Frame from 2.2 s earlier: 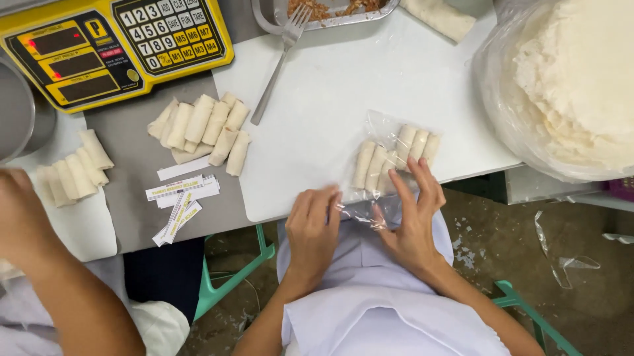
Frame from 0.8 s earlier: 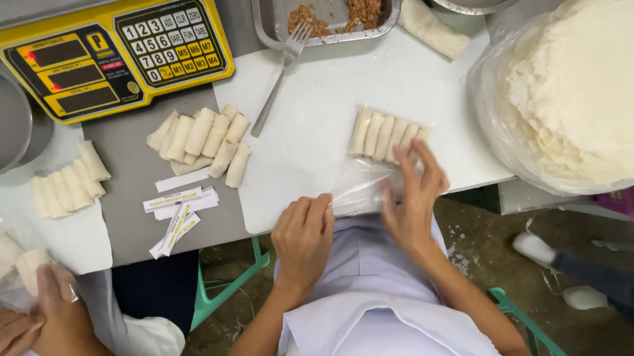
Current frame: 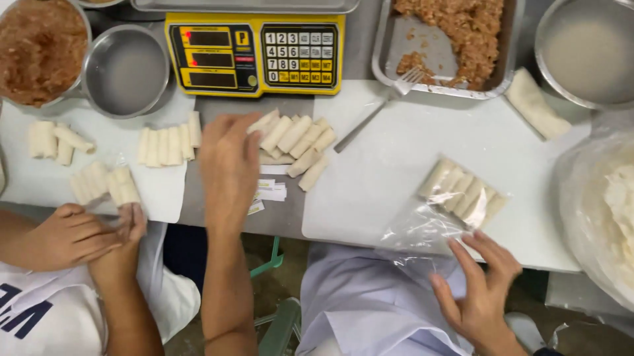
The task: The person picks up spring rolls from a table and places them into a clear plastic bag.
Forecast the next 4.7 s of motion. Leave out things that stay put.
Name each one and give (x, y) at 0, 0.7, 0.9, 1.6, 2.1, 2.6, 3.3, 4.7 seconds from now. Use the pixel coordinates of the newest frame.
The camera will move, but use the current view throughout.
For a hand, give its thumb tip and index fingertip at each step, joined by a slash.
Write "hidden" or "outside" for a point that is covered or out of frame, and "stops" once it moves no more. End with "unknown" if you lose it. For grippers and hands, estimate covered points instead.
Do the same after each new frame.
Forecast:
handful of spring rolls: (302, 140) (302, 140) (302, 140) (318, 137) (344, 157) (350, 165) (356, 192) outside
small bunch of spring rolls: (313, 173) (300, 175) (308, 186) (382, 187) (382, 174) (387, 162) (414, 166) outside
left hand: (257, 135)/(262, 113) (263, 127)/(263, 106) (265, 136)/(266, 113) (317, 155)/(330, 134) (358, 177)/(351, 122) (366, 191)/(361, 131) (370, 211)/(382, 171) outside
right hand: (429, 273)/(447, 242) (321, 181)/(300, 171) (323, 184)/(310, 178) (368, 182)/(362, 170) (360, 168)/(374, 159) (361, 176)/(374, 150) (410, 157)/(396, 143) outside

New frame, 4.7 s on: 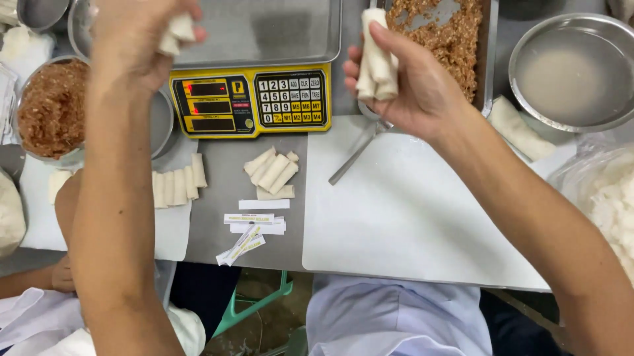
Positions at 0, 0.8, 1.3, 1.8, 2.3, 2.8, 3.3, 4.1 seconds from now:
clear plastic bag packed with a row of spring rolls: (457, 221) (457, 221) (457, 221) (457, 221) (457, 221) (457, 221) (388, 149) (258, 14)
handful of spring rolls: (176, 33) (229, 31) (229, 31) (229, 31) (241, 28) (228, 30) (243, 32) (250, 169)
small bunch of spring rolls: (377, 57) (265, 20) (265, 20) (265, 20) (267, 22) (294, 4) (245, 10) hidden
left hand: (200, 15)/outside (237, 56)/(228, 6) (181, 53)/(163, 5) (237, 35)/outside (255, 57)/(233, 21) outside/(240, 11) outside/(229, 3) (231, 134)/(251, 132)
right hand: (371, 29)/(361, 40) (248, 26)/outside unknown

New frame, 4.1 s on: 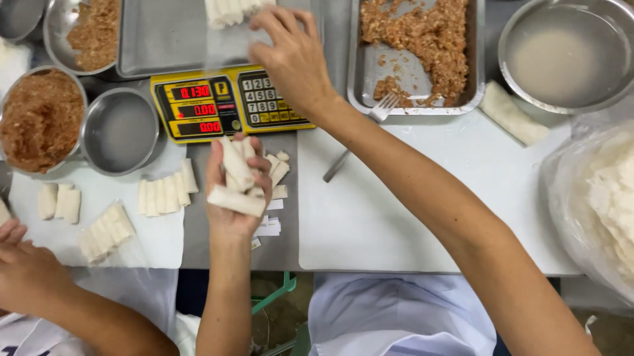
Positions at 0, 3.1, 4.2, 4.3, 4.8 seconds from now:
handful of spring rolls: (238, 178) (350, 191) stops
clear plastic bag: hidden (466, 212) (524, 266) (529, 273) (492, 274)
left hand: (216, 144)/(236, 140) (449, 244)/(430, 196) outside outside outside
right hand: (255, 43)/(261, 56) (462, 221)/(475, 226) (576, 282)/(539, 290) (585, 286)/(551, 294) (515, 279)/(505, 281)

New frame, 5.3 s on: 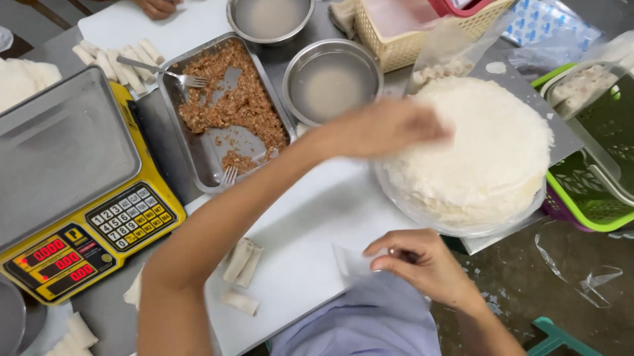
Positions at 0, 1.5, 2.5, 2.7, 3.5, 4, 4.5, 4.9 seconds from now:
clear plastic bag: (359, 269) (349, 262) (310, 196) (281, 206) (281, 278) (318, 267) (300, 251) (300, 251)
spring roll: (240, 302) (240, 302) (240, 302) (240, 302) (240, 302) (240, 302) (246, 307) (223, 303)
left hand: (441, 130)/(438, 142) (326, 267)/(331, 260) (318, 209)/(320, 194) (303, 198)/(278, 181) (319, 274)/(287, 226) (251, 340)/(266, 318) (232, 310)/(240, 300) (216, 321)/(215, 299)
right hand: (372, 267)/(371, 259) (376, 249)/(379, 256) (295, 267)/(295, 268) (290, 271)/(286, 280) (287, 336)/(272, 323) (330, 201)/(338, 204) (304, 222)/(304, 201) (236, 268)/(225, 266)

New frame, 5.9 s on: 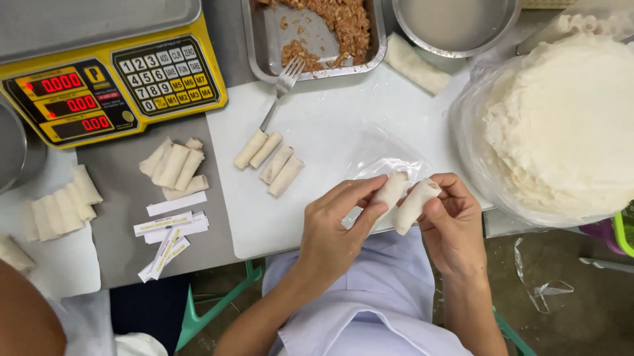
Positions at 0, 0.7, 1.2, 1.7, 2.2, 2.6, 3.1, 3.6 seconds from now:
spring roll: (416, 206) (414, 192) (420, 205) (420, 207) (407, 213) (415, 210) (429, 187) (474, 120)
spring roll: (389, 193) (406, 178) (410, 196) (409, 197) (396, 202) (405, 199) (429, 172) (476, 113)
spring roll: (266, 150) (266, 150) (266, 150) (223, 153) (378, 185) (398, 182) (426, 157) (474, 107)
left hand: (383, 204)/(383, 176) (400, 217)/(399, 173) (254, 159)/(250, 134) (224, 157)/(225, 138) (368, 194)/(372, 167) (391, 191)/(403, 168) (420, 198)/(423, 152) (468, 131)/(488, 81)
right hand: (432, 202)/(426, 186) (437, 198)/(413, 167) (442, 172)/(420, 179) (418, 188)/(410, 173) (404, 194)/(385, 166) (409, 191)/(394, 158) (476, 174)/(435, 141) (603, 180)/(609, 146)

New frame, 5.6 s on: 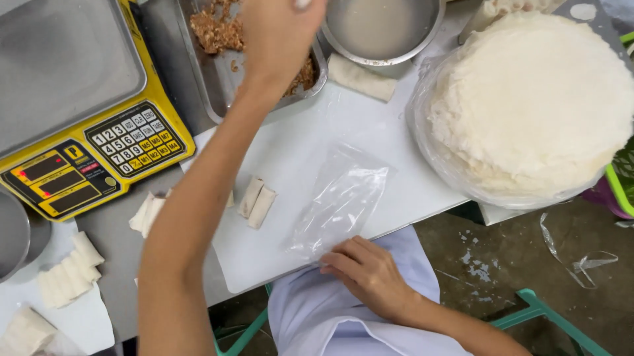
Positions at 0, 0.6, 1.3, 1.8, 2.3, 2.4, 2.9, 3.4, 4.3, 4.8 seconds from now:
clear plastic bag: (340, 203) (318, 174) (362, 158) (355, 155) (354, 142) (351, 143) (348, 185) (315, 211) (313, 218) (317, 225)
spring roll: hidden (295, 263) (344, 182) (366, 170) (356, 164) (353, 164) (367, 137) (345, 190) (340, 206) (352, 211)
spring roll: hidden (292, 251) (340, 179) (361, 165) (351, 162) (349, 160) (362, 133) (339, 181) (335, 195) (345, 203)
spring roll: hidden (293, 239) (336, 176) (358, 161) (346, 158) (345, 157) (357, 130) (333, 174) (330, 186) (338, 195)
right hand: (325, 260)/(324, 260) (324, 224)/(317, 223) (317, 201)/(317, 203) (317, 231)/(316, 223) (369, 232)/(377, 193) (388, 212)/(374, 173) (343, 234)/(299, 224) (299, 294)/(308, 295) (330, 274)/(344, 284) (360, 221)/(362, 217)

